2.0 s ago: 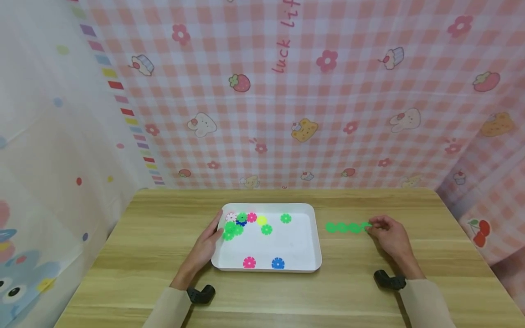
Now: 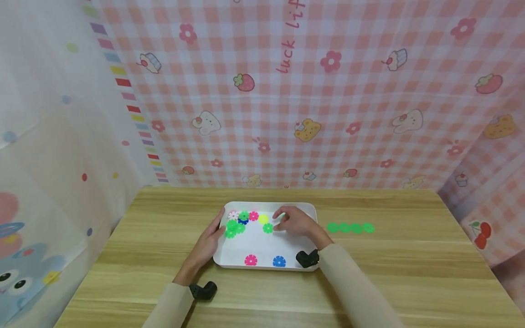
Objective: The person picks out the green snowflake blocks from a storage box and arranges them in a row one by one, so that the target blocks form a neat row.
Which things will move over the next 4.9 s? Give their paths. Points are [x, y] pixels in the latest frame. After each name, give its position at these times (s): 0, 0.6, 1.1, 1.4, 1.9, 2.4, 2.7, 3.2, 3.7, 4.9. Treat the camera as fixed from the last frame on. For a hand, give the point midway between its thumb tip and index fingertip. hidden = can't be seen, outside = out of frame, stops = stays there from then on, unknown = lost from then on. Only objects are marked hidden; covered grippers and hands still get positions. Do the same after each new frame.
green snowflake block: [268, 228] [268, 227] [269, 227] [269, 228] [269, 227] [274, 221] [279, 218] [289, 215] [315, 211] [381, 220]
right hand: [272, 221] [267, 223] [268, 225] [269, 224] [269, 223] [274, 217] [278, 214] [288, 211] [313, 207] [375, 215]

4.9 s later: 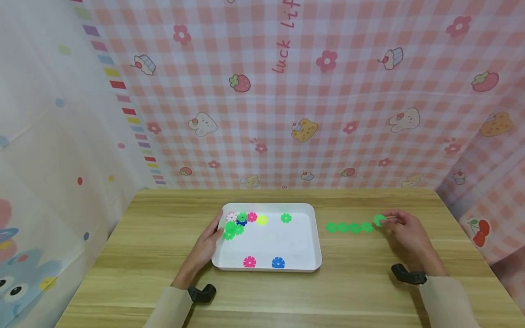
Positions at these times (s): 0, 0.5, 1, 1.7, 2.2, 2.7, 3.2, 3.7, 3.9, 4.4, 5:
right hand: [373, 215] [375, 220] [375, 220] [375, 222] [366, 214] [321, 209] [284, 216] [282, 217] [283, 217] [284, 218] [282, 223]

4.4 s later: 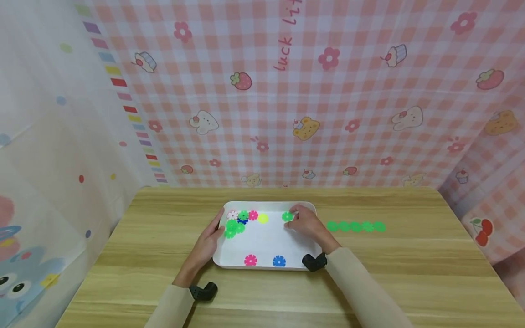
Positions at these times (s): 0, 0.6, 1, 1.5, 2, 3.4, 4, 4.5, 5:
green snowflake block: [287, 217] [285, 223] [285, 225] [284, 227] [283, 227] [311, 216] [355, 216] [386, 220] [394, 224]
right hand: [285, 216] [283, 222] [283, 223] [283, 225] [282, 224] [309, 211] [350, 210] [381, 214] [388, 218]

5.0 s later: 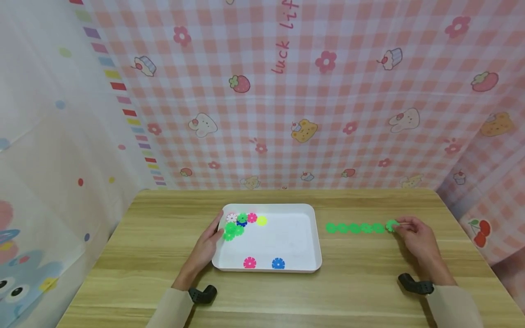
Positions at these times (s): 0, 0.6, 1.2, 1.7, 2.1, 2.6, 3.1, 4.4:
right hand: [387, 219] [387, 222] [386, 222] [387, 222] [374, 211] [322, 199] [274, 213] [238, 226]

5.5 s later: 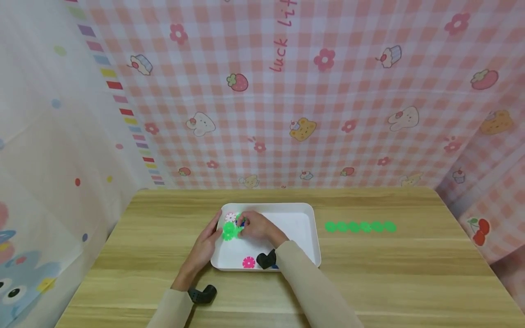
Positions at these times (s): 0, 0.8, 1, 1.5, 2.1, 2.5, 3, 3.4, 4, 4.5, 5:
green snowflake block: [238, 230] [240, 233] [242, 232] [248, 227] [261, 221] [280, 217] [323, 211] [363, 210] [399, 219] [402, 224] [401, 225]
right hand: [239, 229] [240, 229] [241, 228] [247, 221] [260, 217] [279, 213] [320, 206] [358, 205] [393, 213] [396, 218] [396, 219]

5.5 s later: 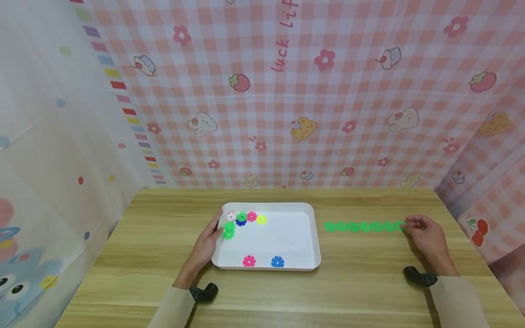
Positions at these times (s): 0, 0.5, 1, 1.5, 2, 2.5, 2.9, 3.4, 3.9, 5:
right hand: [396, 218] [397, 217] [392, 209] [351, 194] [299, 193] [256, 209] [246, 213] [242, 215] [241, 215] [246, 221]

